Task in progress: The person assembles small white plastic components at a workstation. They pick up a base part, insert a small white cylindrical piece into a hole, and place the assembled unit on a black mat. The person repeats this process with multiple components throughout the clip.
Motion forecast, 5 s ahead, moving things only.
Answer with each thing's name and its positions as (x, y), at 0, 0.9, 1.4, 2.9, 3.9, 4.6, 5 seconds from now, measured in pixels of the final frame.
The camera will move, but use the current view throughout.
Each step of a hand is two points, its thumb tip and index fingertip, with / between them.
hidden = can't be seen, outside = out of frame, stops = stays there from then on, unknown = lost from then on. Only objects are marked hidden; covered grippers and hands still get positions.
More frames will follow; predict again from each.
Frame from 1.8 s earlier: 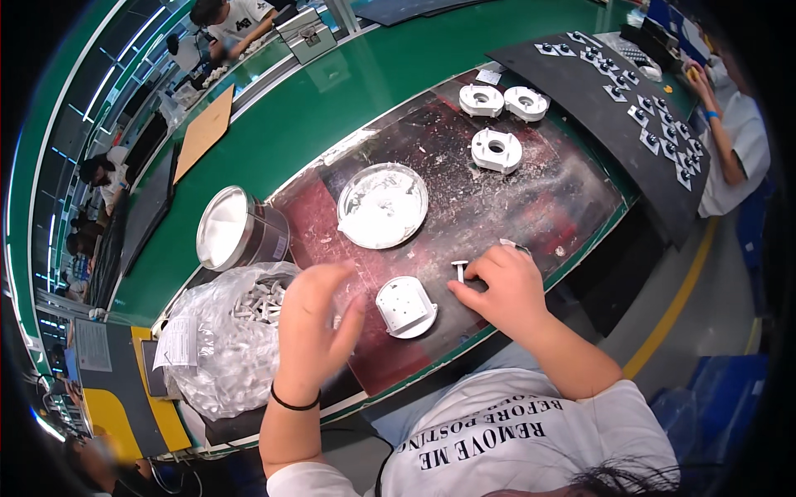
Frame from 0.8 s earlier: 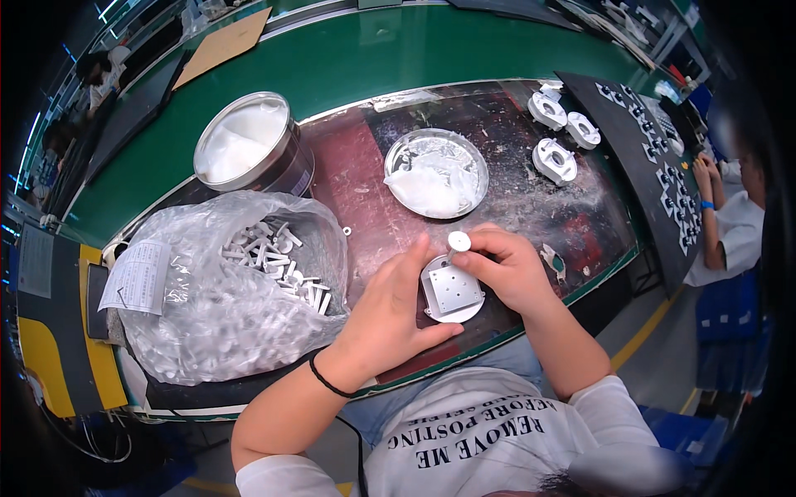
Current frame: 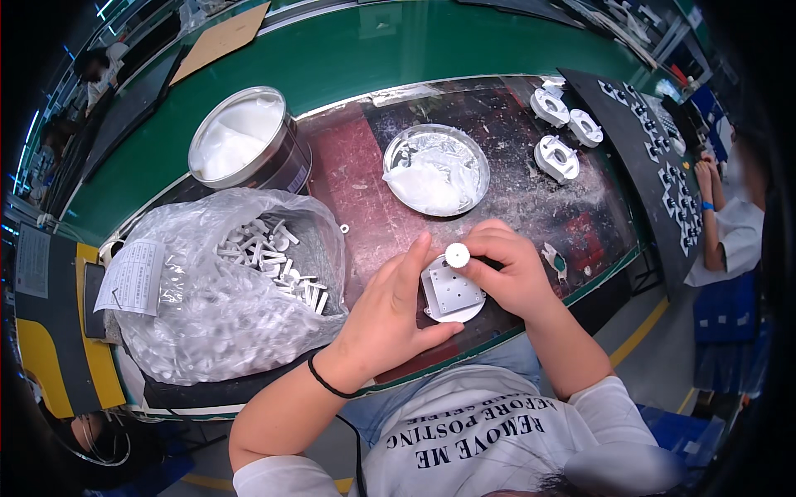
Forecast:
white round base with plate: (451, 291) (453, 291) (454, 291) (461, 289) (462, 297) (465, 300) (457, 297)
white flat-headed pin: (456, 256) (466, 251) (463, 253) (470, 251) (470, 253) (475, 257) (466, 258)
left hand: (452, 328)/(425, 227) (452, 329)/(419, 225) (451, 331)/(433, 234) (453, 316)/(449, 252) (458, 310)/(458, 253) (460, 319)/(461, 250) (450, 334)/(426, 228)
right hand: (455, 268)/(451, 251) (460, 271)/(456, 251) (458, 272)/(457, 251) (486, 261)/(477, 248) (452, 274)/(446, 256) (455, 275)/(445, 257) (454, 276)/(453, 263)

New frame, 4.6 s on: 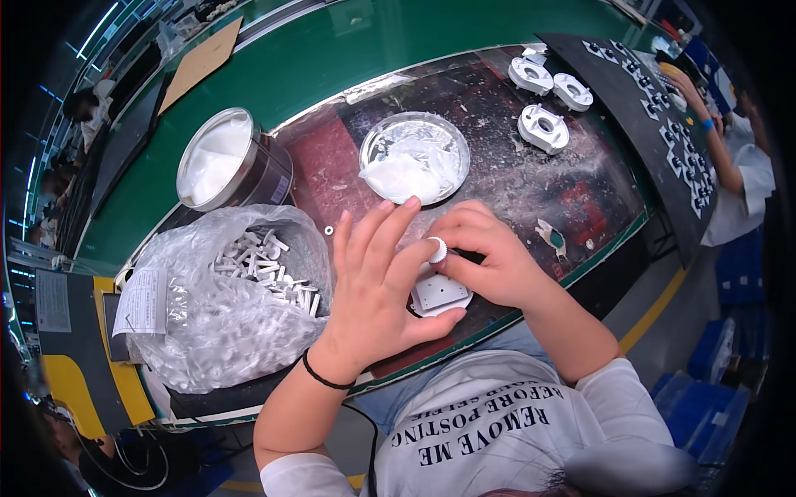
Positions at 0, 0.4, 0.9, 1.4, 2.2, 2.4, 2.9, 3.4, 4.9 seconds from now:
white round base with plate: (440, 292) (430, 290) (422, 289) (416, 290) (362, 112) (324, 77) (299, 78) (169, 154) (169, 154)
left hand: (451, 309)/(436, 240) (445, 324)/(401, 221) (446, 322)/(402, 219) (445, 322)/(400, 218) (380, 137)/(326, 59) (345, 78)/(291, 49) (330, 77)/(264, 48) (359, 299)/(341, 229) (421, 352)/(404, 306)
right hand: (440, 265)/(428, 248) (441, 265)/(438, 252) (487, 258)/(464, 233) (473, 269)/(441, 253) (534, 253)/(527, 229) (520, 247)/(517, 227) (514, 254)/(507, 233) (584, 154)/(581, 133) (532, 153)/(540, 111)

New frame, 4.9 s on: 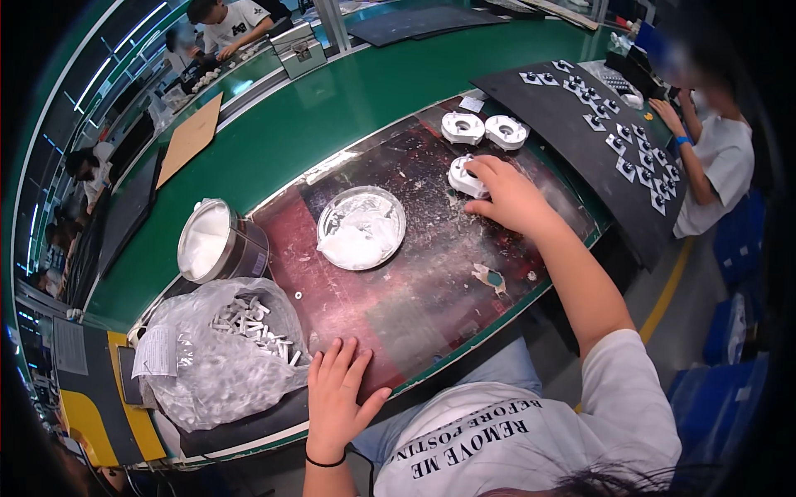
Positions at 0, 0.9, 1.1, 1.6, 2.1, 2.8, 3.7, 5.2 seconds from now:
white round plastic base: (468, 176) (414, 337) (402, 326) (408, 316) (408, 316) (408, 316) (415, 317) (415, 324)
small perforated plate: (626, 169) (626, 169) (626, 169) (626, 169) (621, 167) (594, 187) (409, 316) (411, 321)
left hand: (386, 391)/(366, 353) (415, 368)/(382, 325) (393, 360)/(368, 319) (395, 362)/(372, 319) (402, 364)/(370, 318) (404, 366)/(372, 320) (435, 341)/(376, 294) (435, 351)/(400, 316)
right hand: (469, 203)/(472, 161) (451, 391)/(423, 344) (565, 258)/(567, 229) (603, 189)/(617, 166) (602, 191)/(611, 170) (597, 205)/(594, 193) (412, 301)/(411, 285) (421, 311)/(423, 297)

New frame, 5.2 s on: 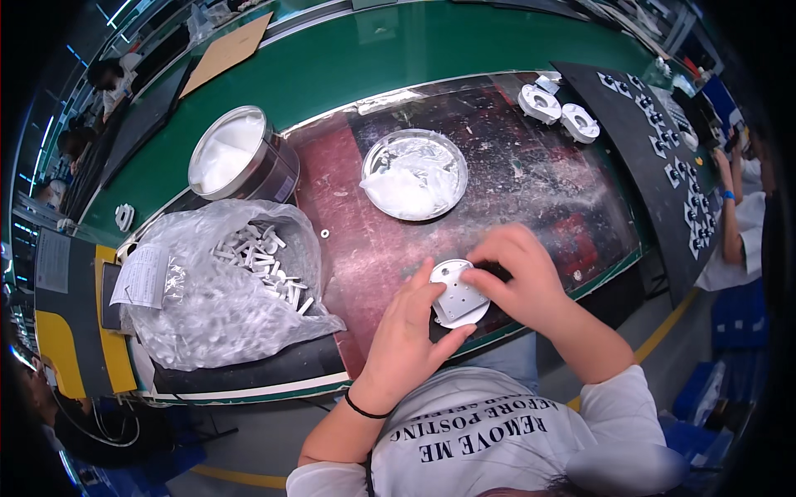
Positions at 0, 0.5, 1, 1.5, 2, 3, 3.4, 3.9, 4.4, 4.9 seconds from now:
white flat-headed pin: hidden hidden hidden (268, 253) (451, 311) (464, 191) (462, 198) (461, 198) (469, 201) (466, 251)
left hand: (465, 329)/(441, 282) (444, 342)/(417, 284) (286, 281)/(282, 272) (270, 257)/(261, 258) (441, 320)/(452, 318) (423, 304)/(423, 270) (422, 302)/(424, 268) (423, 302)/(425, 268) (429, 312)/(424, 264) (458, 336)/(434, 239)
right hand: (466, 283)/(473, 267) (490, 334)/(495, 301) (531, 283)/(533, 270) (534, 285)/(536, 274) (461, 332)/(454, 301) (474, 197)/(472, 187) (471, 203)/(472, 195) (470, 202)/(475, 196) (478, 208)/(481, 198) (463, 271)/(455, 258)

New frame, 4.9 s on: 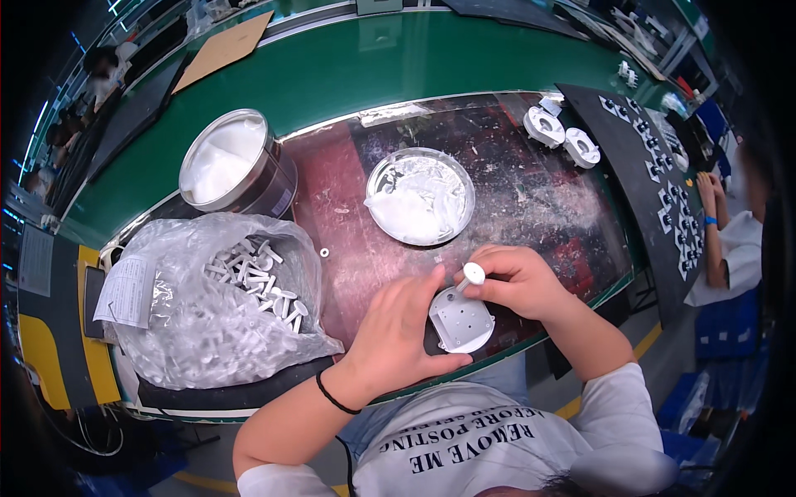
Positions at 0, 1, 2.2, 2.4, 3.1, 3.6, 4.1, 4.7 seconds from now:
white round plastic base: (461, 322) (460, 318) (167, 177) stops
white round plastic base: (544, 125) (544, 125) (546, 125) (535, 122) (450, 321) (471, 336) stops
small perforated plate: (461, 318) (460, 314) (172, 165) stops
white flat-headed pin: (471, 275) (443, 294) hidden hidden hidden hidden hidden hidden
small perforated plate: hidden hidden (671, 221) (671, 221) (671, 221) (671, 221) (661, 218) (646, 227)
left hand: (460, 359)/(443, 264) (451, 351)/(427, 250) (455, 283)/(478, 183) (414, 332)/(433, 266) (430, 345)/(429, 279) (437, 364)/(454, 295) (436, 363)/(462, 302) (438, 357)/(459, 297)
right hand: (468, 295)/(460, 281) (523, 270)/(504, 244) (537, 159)/(543, 134) (532, 145)/(539, 129) (455, 325)/(444, 317) (666, 234)/(671, 226) (639, 237)/(650, 221) (635, 240)/(639, 237)

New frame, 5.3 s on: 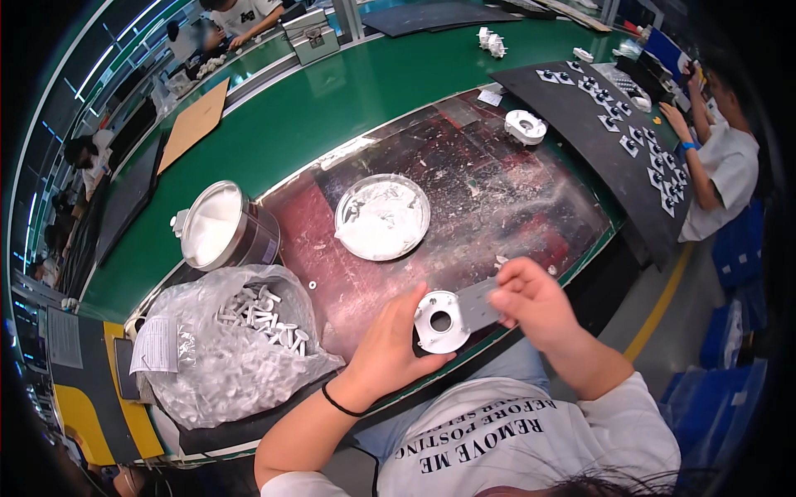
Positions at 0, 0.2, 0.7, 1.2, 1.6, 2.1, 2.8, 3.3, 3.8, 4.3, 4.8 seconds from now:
small perforated plate: (479, 304) (437, 319) (436, 320) stops
white flat-headed pin: hidden hidden hidden hidden hidden hidden (337, 308) (375, 277) stops
white flat-headed pin: hidden hidden hidden hidden hidden hidden hidden (369, 318) (437, 212) (431, 219) (426, 224)
left hand: (445, 355)/(424, 280) (446, 353)/(420, 277) (449, 355)/(421, 277) (447, 357)/(420, 278) (350, 321)/(327, 291) (284, 314)/(283, 300) (301, 297)/(297, 291) (369, 325)/(359, 323) (376, 304)/(374, 289) (382, 310)/(380, 293) (383, 312)/(380, 296)
right hand: (498, 295)/(500, 279) (456, 310)/(463, 291) (451, 316)/(458, 300) (450, 315)/(458, 302) (504, 285)/(512, 268) (533, 270)/(538, 261) (463, 309)/(461, 295) (403, 342)/(401, 314) (448, 223)/(444, 210) (440, 224)/(435, 215) (439, 229)/(436, 221)

